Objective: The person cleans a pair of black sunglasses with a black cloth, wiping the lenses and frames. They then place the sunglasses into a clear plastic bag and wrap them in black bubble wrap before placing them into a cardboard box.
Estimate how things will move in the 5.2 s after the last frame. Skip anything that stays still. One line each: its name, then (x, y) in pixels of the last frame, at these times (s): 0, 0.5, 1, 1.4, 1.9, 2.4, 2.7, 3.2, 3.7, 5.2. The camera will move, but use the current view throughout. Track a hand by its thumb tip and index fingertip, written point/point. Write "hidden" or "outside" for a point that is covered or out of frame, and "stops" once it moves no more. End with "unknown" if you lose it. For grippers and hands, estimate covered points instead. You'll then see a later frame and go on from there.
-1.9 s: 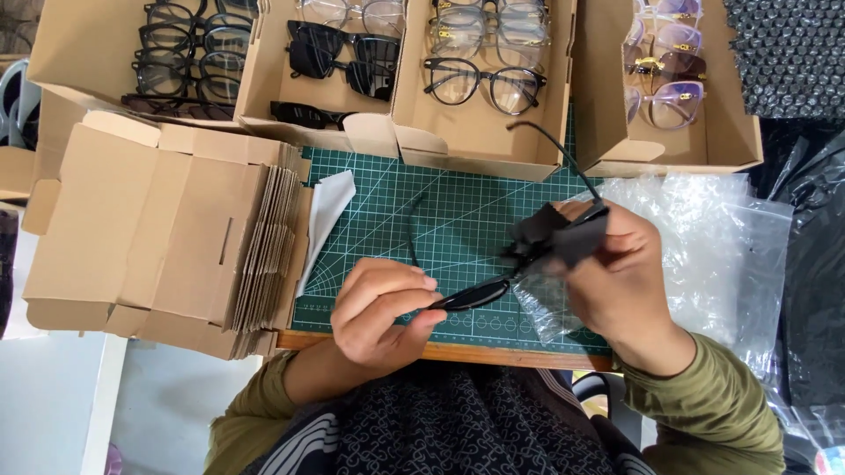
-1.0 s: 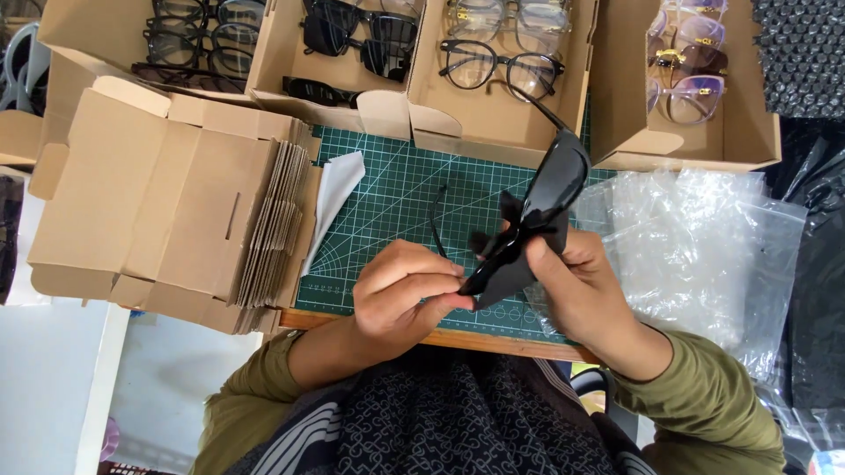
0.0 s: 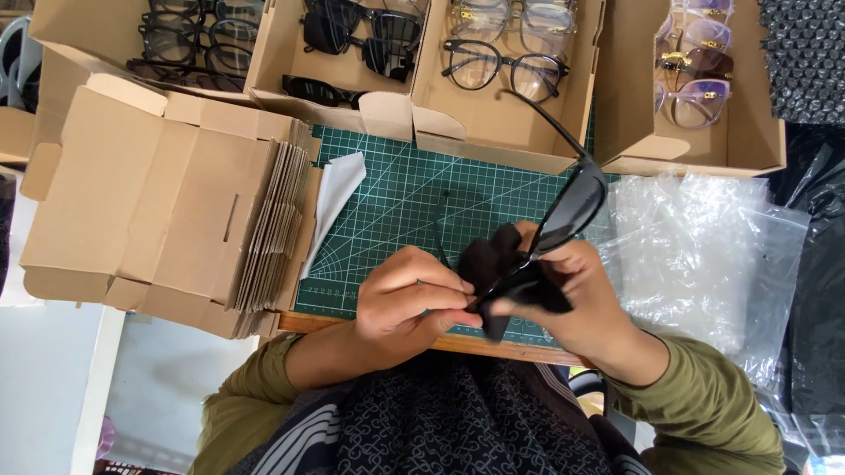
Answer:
black sunglasses: (532, 253) (528, 237) (517, 242) (520, 246) (525, 253) (532, 251) (522, 259) (527, 254) (530, 262) (464, 235)
black cleaning cloth: (512, 277) (503, 274) (500, 273) (507, 272) (510, 275) (517, 280) (509, 279) (512, 287) (509, 295) (569, 221)
left hand: (481, 311)/(471, 304) (476, 294)/(473, 294) (467, 291)/(472, 300) (472, 299)/(473, 301) (477, 299)/(471, 298) (480, 302)/(475, 300) (472, 301)/(470, 301) (467, 300)/(471, 307) (472, 315)/(470, 313) (369, 260)/(396, 245)
right hand: (483, 311)/(508, 283) (496, 261)/(491, 245) (469, 291)/(479, 288) (481, 294)/(494, 296) (476, 296)/(488, 281) (496, 278)/(508, 271) (464, 297)/(486, 290) (486, 282)/(504, 276) (496, 281)/(504, 308) (582, 227)/(557, 224)

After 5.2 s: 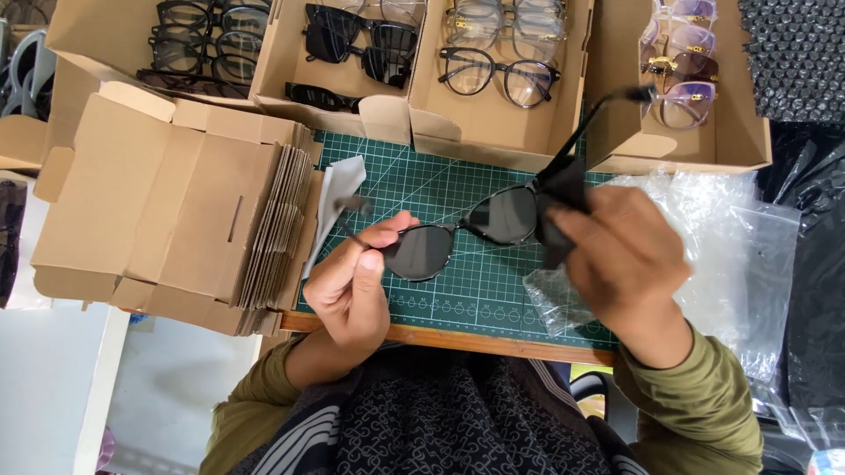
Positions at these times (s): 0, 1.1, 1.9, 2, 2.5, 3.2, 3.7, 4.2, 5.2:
black sunglasses: (461, 226) (477, 261) (478, 261) (473, 256) (480, 255) (474, 227) (479, 237) (479, 245) (493, 252)
black cleaning cloth: (561, 211) (563, 188) (571, 185) (544, 196) (579, 176) (534, 170) (525, 197) (529, 195) (481, 273)
left hand: (370, 251)/(396, 237) (418, 294)/(430, 285) (427, 295)/(436, 284) (427, 287)/(433, 277) (428, 282)/(437, 272) (427, 253)/(441, 241) (426, 265)/(437, 257) (418, 271)/(429, 264) (469, 301)/(466, 294)
right hand: (574, 215)/(550, 215) (540, 173)/(544, 224) (569, 169)/(571, 228) (542, 184)/(554, 233) (593, 161)/(577, 199) (545, 156)/(543, 201) (535, 156)/(532, 210) (540, 174)/(534, 224) (520, 322)/(511, 333)

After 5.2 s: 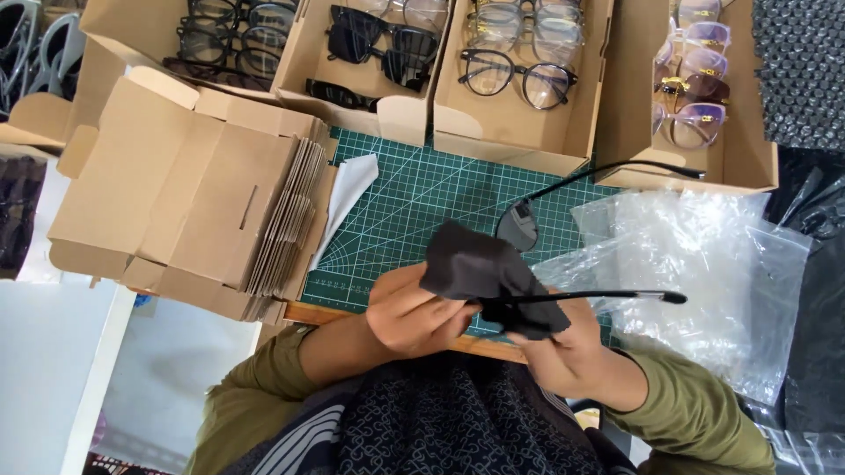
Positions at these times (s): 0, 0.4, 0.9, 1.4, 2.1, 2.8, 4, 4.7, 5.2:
black sunglasses: (502, 253) (489, 247) (488, 244) (491, 241) (487, 238) (540, 255) (512, 274) (728, 403) (612, 388)
black cleaning cloth: (488, 274) (583, 287) (587, 267) (617, 270) (691, 241) (617, 167) (513, 304) (774, 415) (647, 372)
left hand: (477, 299)/(474, 293) (479, 293)/(483, 281) (485, 292)/(482, 278) (485, 290)/(484, 277) (474, 279)/(477, 270) (482, 287)/(490, 257) (468, 245)/(479, 233) (531, 333)/(541, 295) (608, 370)/(613, 343)
right hand: (525, 325)/(515, 335) (582, 298)/(592, 269) (532, 274)/(564, 254) (583, 271)/(598, 249) (691, 248)/(708, 220) (608, 158)/(611, 160) (502, 338)/(495, 296) (733, 378)/(764, 421) (663, 370)/(680, 397)

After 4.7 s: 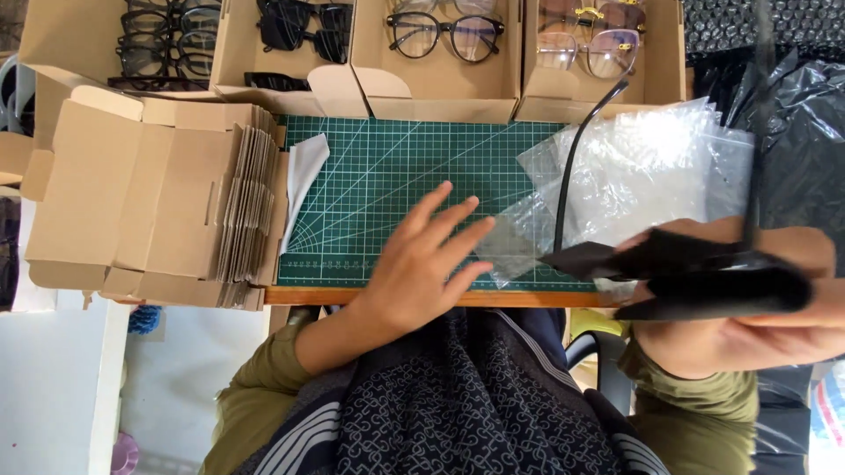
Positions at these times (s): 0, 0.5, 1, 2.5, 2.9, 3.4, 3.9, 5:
black sunglasses: (654, 274) (548, 284) (555, 304) (469, 268) (463, 262) (471, 252) (471, 256) (475, 263)
black cleaning cloth: (693, 274) (576, 262) (609, 297) (543, 258) (500, 251) (518, 238) (518, 239) (518, 250)
left hand: (488, 264)/(490, 224) (575, 291)/(574, 263) (490, 315)/(495, 293) (404, 266)/(405, 252) (400, 265)/(399, 248) (403, 261)/(410, 248) (404, 274)/(400, 253) (413, 275)/(406, 251)
right hand: (654, 250)/(687, 283) (584, 252)/(613, 281) (607, 281)/(630, 317) (578, 254)/(623, 230) (534, 254)/(613, 238) (514, 232)/(633, 199) (511, 235)/(623, 205) (503, 236)/(611, 205)

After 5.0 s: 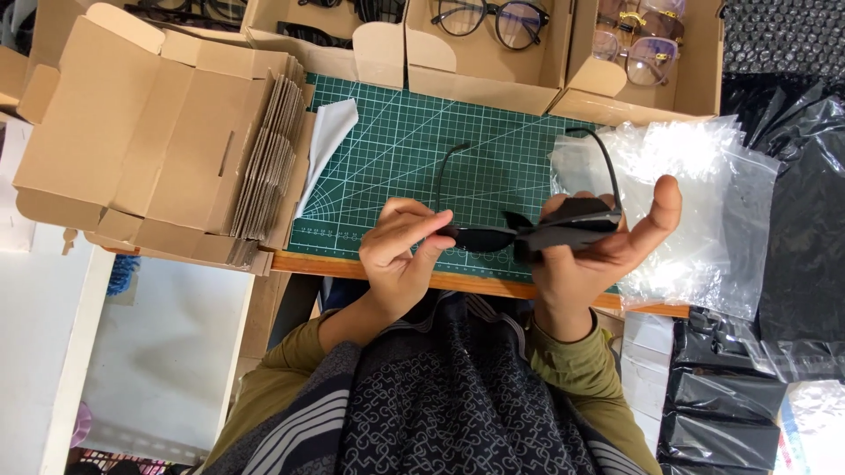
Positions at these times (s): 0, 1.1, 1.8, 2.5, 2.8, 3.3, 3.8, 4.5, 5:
black sunglasses: (519, 235) (525, 244) (517, 236) (519, 226) (516, 201) (487, 193) (489, 194) (515, 212) (528, 241)
black cleaning cloth: (561, 228) (561, 238) (559, 226) (519, 220) (493, 217) (493, 228) (511, 225) (469, 230) (480, 239)
left hand: (455, 240)/(451, 215) (461, 251)/(454, 229) (450, 238)/(445, 216) (448, 235)/(443, 213) (442, 232)/(433, 207) (425, 229)/(411, 203) (426, 231)/(412, 206) (441, 237)/(429, 217) (437, 233)/(434, 216)
right hand: (546, 213)/(668, 189) (609, 230)/(660, 204) (545, 216)/(662, 202) (501, 223)/(635, 179) (479, 212)/(581, 179) (506, 210)/(508, 207) (542, 195)/(536, 204) (473, 246)/(472, 260) (481, 236)/(550, 215)

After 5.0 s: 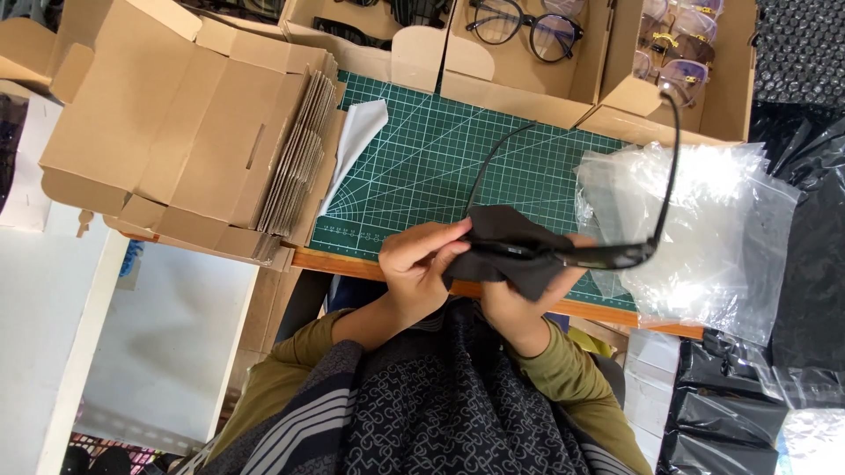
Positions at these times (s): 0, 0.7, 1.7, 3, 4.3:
black sunglasses: (560, 255) (560, 227) (559, 234) (550, 225) (535, 276)
black cleaning cloth: (508, 249) (518, 240) (515, 235) (500, 233) (526, 255)
left hand: (469, 241)/(467, 224) (474, 239)/(474, 224) (478, 242)/(480, 228) (472, 237)/(473, 227) (437, 266)/(459, 212)
right hand: (509, 246)/(583, 230) (520, 227)/(555, 220) (517, 235)/(526, 240) (482, 225)/(498, 241) (537, 256)/(525, 256)

